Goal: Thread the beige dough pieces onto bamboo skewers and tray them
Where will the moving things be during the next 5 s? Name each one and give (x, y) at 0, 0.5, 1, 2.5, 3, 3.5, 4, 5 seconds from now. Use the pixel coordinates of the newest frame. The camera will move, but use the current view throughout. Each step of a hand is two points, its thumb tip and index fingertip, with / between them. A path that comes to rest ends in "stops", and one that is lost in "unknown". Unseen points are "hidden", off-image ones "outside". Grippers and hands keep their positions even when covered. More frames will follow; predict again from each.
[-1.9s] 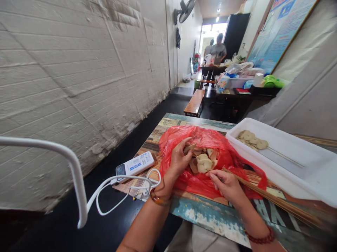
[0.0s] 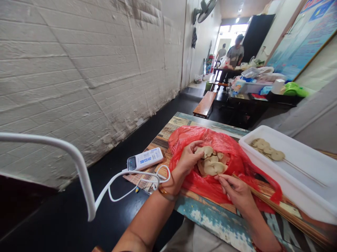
bamboo skewer with dough slices: (215, 169) (214, 168) (213, 168) (213, 166) (213, 161) (213, 159) (215, 161) (211, 167)
beige dough slice: (205, 152) (206, 151) (205, 151) (208, 151) (207, 145) (206, 145) (207, 145) (202, 147)
left hand: (206, 153)/(205, 143) (206, 150)/(202, 141) (204, 150)/(200, 140) (211, 152)/(215, 151) (209, 149)/(213, 148) (214, 152)/(213, 147) (215, 154)/(214, 152) (204, 146)/(206, 147)

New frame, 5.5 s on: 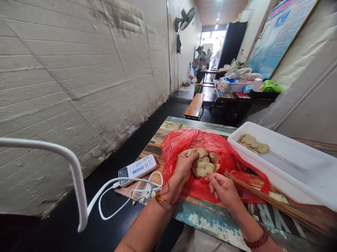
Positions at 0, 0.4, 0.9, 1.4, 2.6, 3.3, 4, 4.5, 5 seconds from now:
bamboo skewer with dough slices: (205, 169) (206, 167) (209, 166) (224, 160) (223, 161) (213, 168) (208, 172) stops
beige dough slice: (197, 153) (202, 153) (202, 153) (220, 145) (218, 146) (206, 154) (199, 160) stops
left hand: (201, 153)/(202, 153) (199, 151)/(203, 152) (202, 155)/(201, 150) (203, 166)/(208, 167) (202, 164)/(205, 167) (194, 151)/(192, 147) (189, 149)/(186, 146) (190, 150)/(188, 147) (191, 153)/(193, 150)
right hand: (208, 175)/(207, 182) (210, 174)/(207, 180) (214, 173)/(211, 179) (229, 167)/(223, 170) (228, 169)/(223, 173) (220, 175)/(217, 181) (213, 180)/(212, 186) stops

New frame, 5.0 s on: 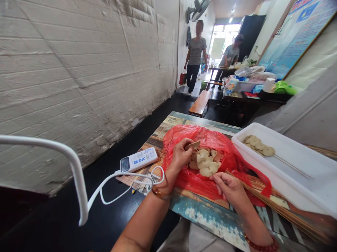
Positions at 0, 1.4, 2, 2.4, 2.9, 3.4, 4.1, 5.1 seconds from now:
beige dough slice: (193, 145) (196, 146) (197, 147) stops
left hand: (193, 149)/(195, 146) (194, 146)/(192, 142) (197, 148)/(195, 144) (196, 145)/(195, 142) (199, 150)/(196, 140) (196, 147)/(195, 142) (196, 148)/(197, 140) (194, 147)/(193, 136)

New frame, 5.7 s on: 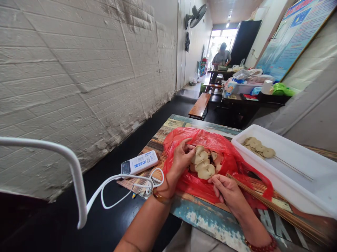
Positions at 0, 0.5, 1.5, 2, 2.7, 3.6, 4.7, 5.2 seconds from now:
bamboo skewer with dough slices: (205, 170) (207, 169) (205, 162) (208, 158) (210, 159) (206, 163) (202, 165) (205, 162)
beige dough slice: (201, 158) (202, 157) (201, 152) (203, 147) (204, 147) (200, 150) (198, 154) (201, 151)
beige dough slice: (199, 150) (200, 149) (196, 145) (200, 140) (202, 140) (196, 144) (194, 147) (198, 144)
left hand: (197, 150)/(193, 140) (198, 148)/(201, 149) (197, 147)/(197, 144) (210, 158)/(210, 154) (211, 158)/(212, 155) (203, 150)/(205, 150) (195, 146)/(196, 149) (199, 148)/(201, 149)
right hand: (212, 177)/(210, 185) (213, 177)/(210, 184) (212, 176)/(210, 181) (212, 174)/(208, 177) (211, 173)/(208, 178) (208, 175)/(206, 181) (207, 177)/(205, 182) (210, 174)/(208, 178)

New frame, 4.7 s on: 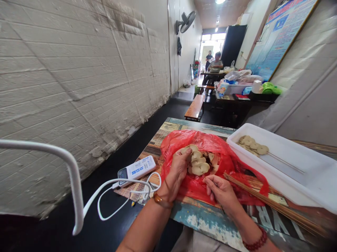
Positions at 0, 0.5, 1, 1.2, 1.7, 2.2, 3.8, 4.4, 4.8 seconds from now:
bamboo skewer with dough slices: (200, 167) (203, 164) (206, 160) (216, 156) (270, 141) (261, 142) (256, 148) stops
beige dough slice: (195, 156) (198, 153) (198, 149) (205, 145) (257, 135) (251, 139) hidden hidden hidden
beige dough slice: (191, 149) (194, 146) (193, 144) (200, 139) (252, 131) (247, 135) hidden hidden hidden
bundle of bamboo skewers: (269, 202) (269, 202) (269, 202) (269, 202) (269, 202) (269, 202) (295, 186) (254, 172) (253, 175)
left hand: (192, 149)/(193, 151) (196, 150)/(198, 151) (197, 149)/(196, 146) (197, 148)/(197, 146) (195, 147)/(200, 145) (194, 146)/(199, 145) (206, 160)/(208, 157) (218, 184)/(216, 183) (215, 177)/(212, 182)
right hand: (205, 178)/(204, 184) (208, 175)/(206, 180) (212, 173)/(208, 175) (224, 168)/(219, 169) (283, 149)/(278, 150) (271, 145)/(272, 143) (289, 183)/(285, 177) (259, 161)/(256, 167) (261, 166)/(257, 170)

